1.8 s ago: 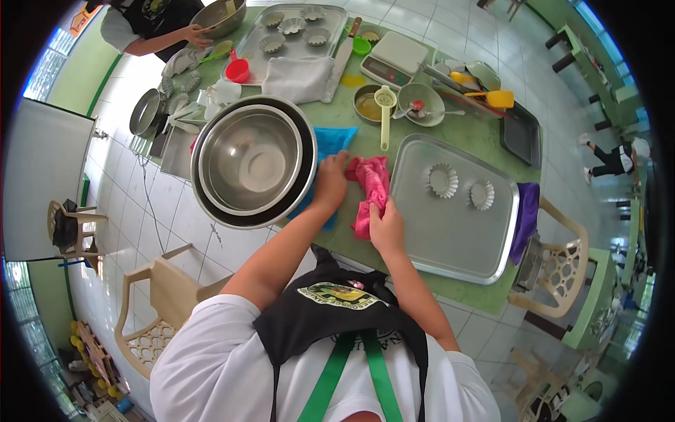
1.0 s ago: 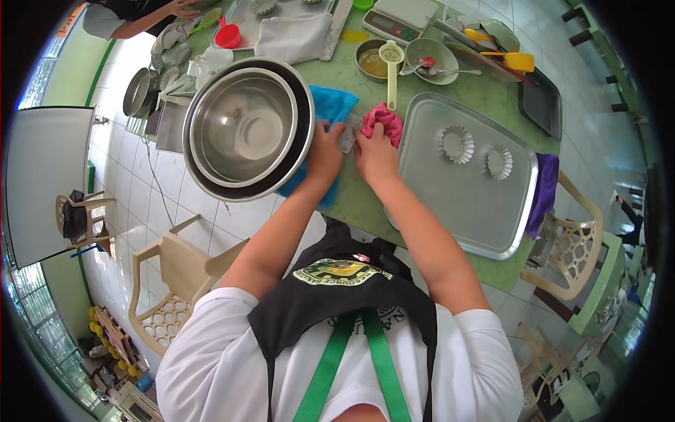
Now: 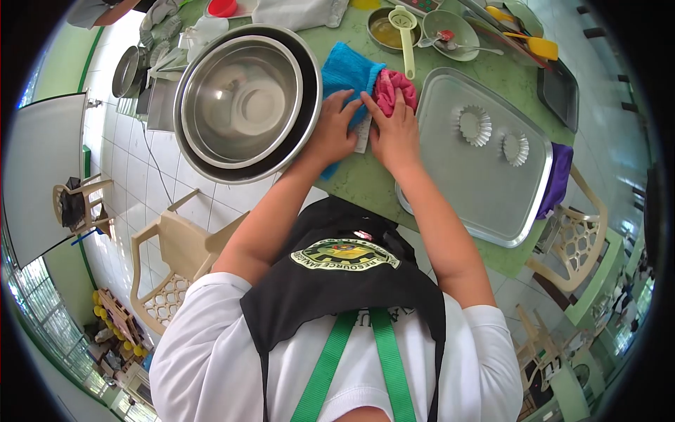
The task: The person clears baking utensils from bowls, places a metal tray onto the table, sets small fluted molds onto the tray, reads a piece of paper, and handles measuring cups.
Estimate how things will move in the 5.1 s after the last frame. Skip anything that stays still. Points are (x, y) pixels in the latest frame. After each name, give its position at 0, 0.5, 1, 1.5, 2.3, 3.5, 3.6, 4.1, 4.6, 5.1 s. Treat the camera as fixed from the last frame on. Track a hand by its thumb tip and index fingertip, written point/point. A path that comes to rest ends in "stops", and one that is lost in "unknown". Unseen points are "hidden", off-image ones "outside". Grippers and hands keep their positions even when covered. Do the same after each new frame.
pink cloth: (394, 90) (393, 92) (395, 106) stops
blue cloth: (347, 78) (347, 81) (347, 83) (347, 85) (344, 94) (342, 89) stops
handwritten paper slip: (362, 133) (358, 134) (354, 135) (353, 144) (351, 146) (358, 152) (359, 153) (335, 177) (331, 153) (327, 132)
left hand: (346, 126)/(360, 101) (345, 134)/(352, 116) (333, 137)/(347, 121) (331, 140)/(341, 128) (328, 161)/(328, 147) (344, 167)/(332, 156) (344, 168)/(333, 158) (320, 202)/(312, 189) (282, 185)/(288, 168) (320, 166)/(302, 138)
right hand: (382, 122)/(365, 93) (370, 132)/(365, 101) (363, 155)/(362, 131) (364, 156)/(364, 139) (367, 144)/(376, 127) (371, 147)/(375, 146) (371, 149)/(376, 147) (348, 175)/(350, 173) outside unknown

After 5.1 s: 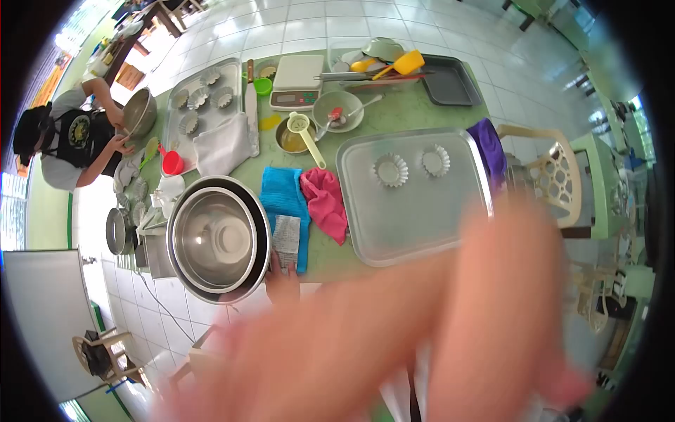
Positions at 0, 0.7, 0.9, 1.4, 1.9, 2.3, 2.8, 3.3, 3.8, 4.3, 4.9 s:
pale green bowl: (339, 112) (339, 112) (339, 112) (340, 110) (355, 103) (297, 123) (253, 164) (249, 162) stops
red pastry brush with clear handle: (352, 110) (348, 114) (350, 115) (342, 127) (256, 167) stops
clear plastic utensil tub: (371, 69) (371, 69) (371, 69) (371, 69) (371, 69) (371, 69) (371, 69) (371, 69) (370, 68) (378, 90) (372, 93)
pale green bowl: (384, 50) (384, 50) (384, 50) (384, 50) (384, 50) (384, 50) (384, 50) (384, 50) (384, 50) (384, 50) (377, 70)
yellow measuring cup: (408, 62) (408, 62) (408, 62) (408, 62) (408, 62) (408, 62) (408, 62) (408, 62) (408, 62) (408, 62) (405, 84)
left hand: (292, 265)/(271, 251) (322, 238)/(305, 223) (333, 161)/(327, 141) (344, 119)/(327, 114) (369, 111)/(333, 83) (203, 179)/(198, 171) (182, 272)/(166, 251) (179, 259)/(162, 240) (207, 187)/(197, 161) (363, 98)/(366, 82) (360, 81)/(385, 54)
right hand: (541, 335)/(353, 248) (364, 101)/(365, 103) (368, 107)/(371, 108) (363, 129)/(363, 128) (373, 105)/(367, 98) (324, 115)/(317, 108) (273, 156)/(272, 153) (269, 159)/(274, 150) (383, 81)/(396, 85) (397, 115)/(400, 115) (412, 84)/(409, 67)

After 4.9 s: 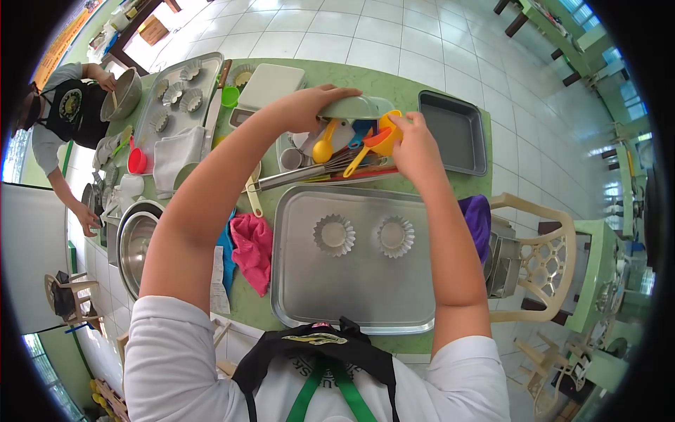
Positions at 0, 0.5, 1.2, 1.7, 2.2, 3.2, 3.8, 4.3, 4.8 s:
pale green bowl: (353, 108) (363, 118) stops
yellow measuring cup: (386, 134) (383, 150) stops
left hand: (316, 126)/(361, 93) (325, 135)/(336, 105) (336, 163)/(338, 158) (332, 164)/(333, 158) (267, 404)/(283, 409) (110, 356)/(106, 353) (68, 349)/(63, 344) unknown
right hand: (389, 141)/(393, 115) (374, 151)/(390, 115) (388, 159)/(393, 149) (387, 155)/(389, 146) (368, 355)/(359, 355) (146, 363)/(128, 357) (88, 367)/(68, 352) unknown

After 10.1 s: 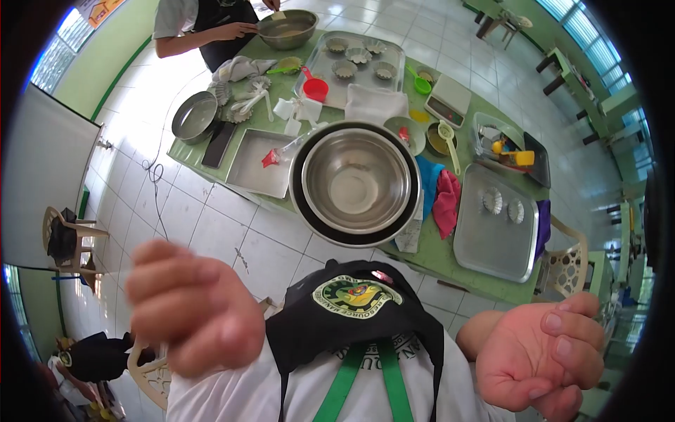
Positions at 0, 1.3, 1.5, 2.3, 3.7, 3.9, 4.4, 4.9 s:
left hand: (246, 327)/(230, 313) (217, 250)/(222, 242) (175, 257)/(181, 253) (138, 166)/(143, 164) (167, 164)/(173, 169) (183, 202)/(190, 209) (229, 217)/(239, 225) (385, 209)/(397, 216)
right hand: (540, 386)/(563, 408) (354, 180)/(345, 174) (221, 198)/(207, 191) (162, 132)/(157, 128) (179, 223)/(180, 216) (207, 265)/(208, 259) (259, 299)/(261, 292) (387, 324)/(390, 319)

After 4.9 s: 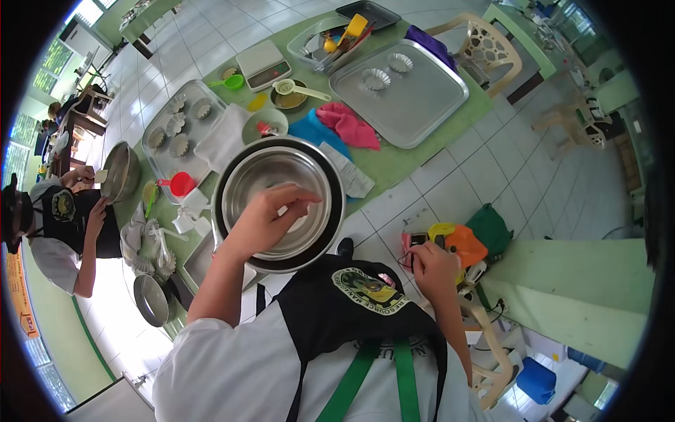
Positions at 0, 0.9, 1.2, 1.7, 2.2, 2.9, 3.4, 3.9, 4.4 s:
handwritten paper slip: (349, 172) (342, 168) (349, 173) (351, 240) (242, 363) (107, 305) (102, 254) (104, 243) (107, 243)
left hand: (303, 209)/(316, 201) (388, 185)/(387, 179) (383, 190)/(378, 175) (348, 249)/(345, 244) (242, 371)/(238, 366) (114, 313)/(108, 302) (106, 261)/(103, 245) (107, 252)/(105, 235) (110, 252)/(107, 234)
right hand: (418, 257)/(415, 252) (352, 172)/(339, 157) (364, 176)/(352, 168) (360, 231)/(353, 228) (246, 354)/(248, 352) (114, 305)/(102, 298) (112, 273)/(102, 260) (107, 263)/(101, 251) (107, 258)/(102, 245)

